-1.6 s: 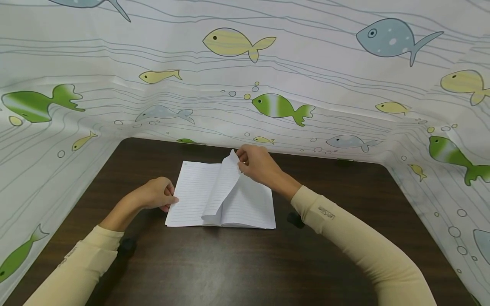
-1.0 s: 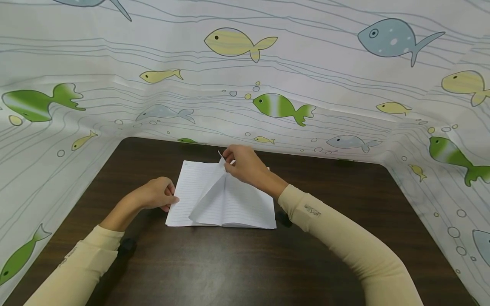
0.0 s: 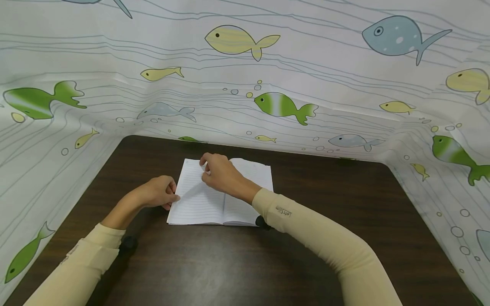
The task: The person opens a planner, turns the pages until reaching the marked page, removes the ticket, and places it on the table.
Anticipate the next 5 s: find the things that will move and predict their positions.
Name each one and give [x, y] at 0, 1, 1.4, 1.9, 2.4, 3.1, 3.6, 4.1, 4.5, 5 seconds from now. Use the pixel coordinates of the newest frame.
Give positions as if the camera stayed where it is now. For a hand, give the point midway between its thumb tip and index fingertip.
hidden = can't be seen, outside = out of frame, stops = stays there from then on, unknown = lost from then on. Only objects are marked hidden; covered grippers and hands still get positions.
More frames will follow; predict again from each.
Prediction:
right hand: [198, 170] [190, 192] [190, 192] [191, 195] [202, 196] [214, 191] [227, 183] [241, 182] [250, 176] [252, 174]

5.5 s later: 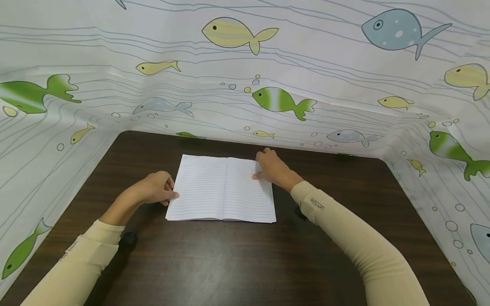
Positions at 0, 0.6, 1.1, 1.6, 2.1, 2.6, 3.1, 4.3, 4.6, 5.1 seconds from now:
right hand: [251, 169] [255, 167] [261, 174] [263, 174] [260, 166] [250, 163] [242, 159] [221, 155] [215, 157] [203, 158]

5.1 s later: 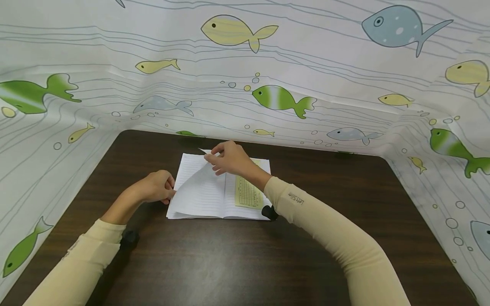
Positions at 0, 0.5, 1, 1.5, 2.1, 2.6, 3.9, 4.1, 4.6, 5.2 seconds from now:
right hand: [203, 156] [195, 156] [189, 163] [191, 182] [192, 184] [194, 185] [212, 174] [216, 173] [240, 165] [252, 167]

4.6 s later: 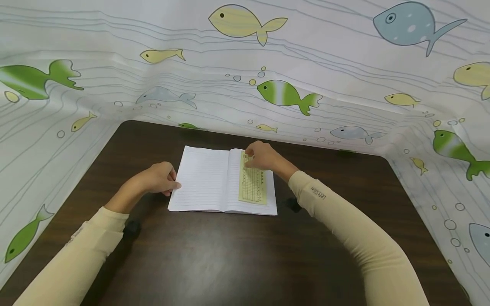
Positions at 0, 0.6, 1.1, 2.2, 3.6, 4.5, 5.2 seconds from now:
yellow paper ticket: [253, 178] [256, 181] [256, 180] [257, 177] [268, 173] [292, 172] [306, 180]
right hand: [241, 159] [254, 161] [257, 160] [258, 163] [269, 155] [296, 155] [310, 165]

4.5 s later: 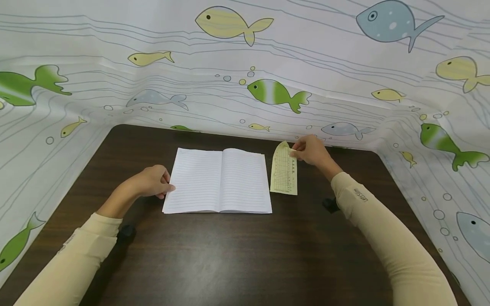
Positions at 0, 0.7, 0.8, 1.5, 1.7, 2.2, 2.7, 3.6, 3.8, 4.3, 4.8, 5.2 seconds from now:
yellow paper ticket: [284, 170] [297, 177] [297, 178] [297, 178] [297, 178] [299, 180] [302, 174] stops
right hand: [289, 153] [303, 163] [303, 164] [301, 165] [300, 164] [299, 165] [299, 160] [282, 152] [276, 151] [262, 157] [256, 162] [257, 160]

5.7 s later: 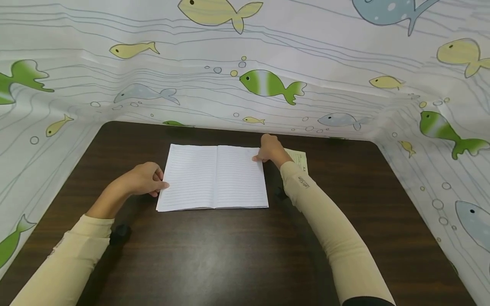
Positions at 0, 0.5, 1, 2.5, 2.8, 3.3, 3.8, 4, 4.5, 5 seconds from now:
light blue lined notebook: [215, 177] [215, 176] [214, 177] [240, 178] stops
left hand: [157, 185] [157, 184] [156, 183] [234, 160] [249, 169] [260, 185] [261, 186] [260, 187] [255, 186] [254, 188]

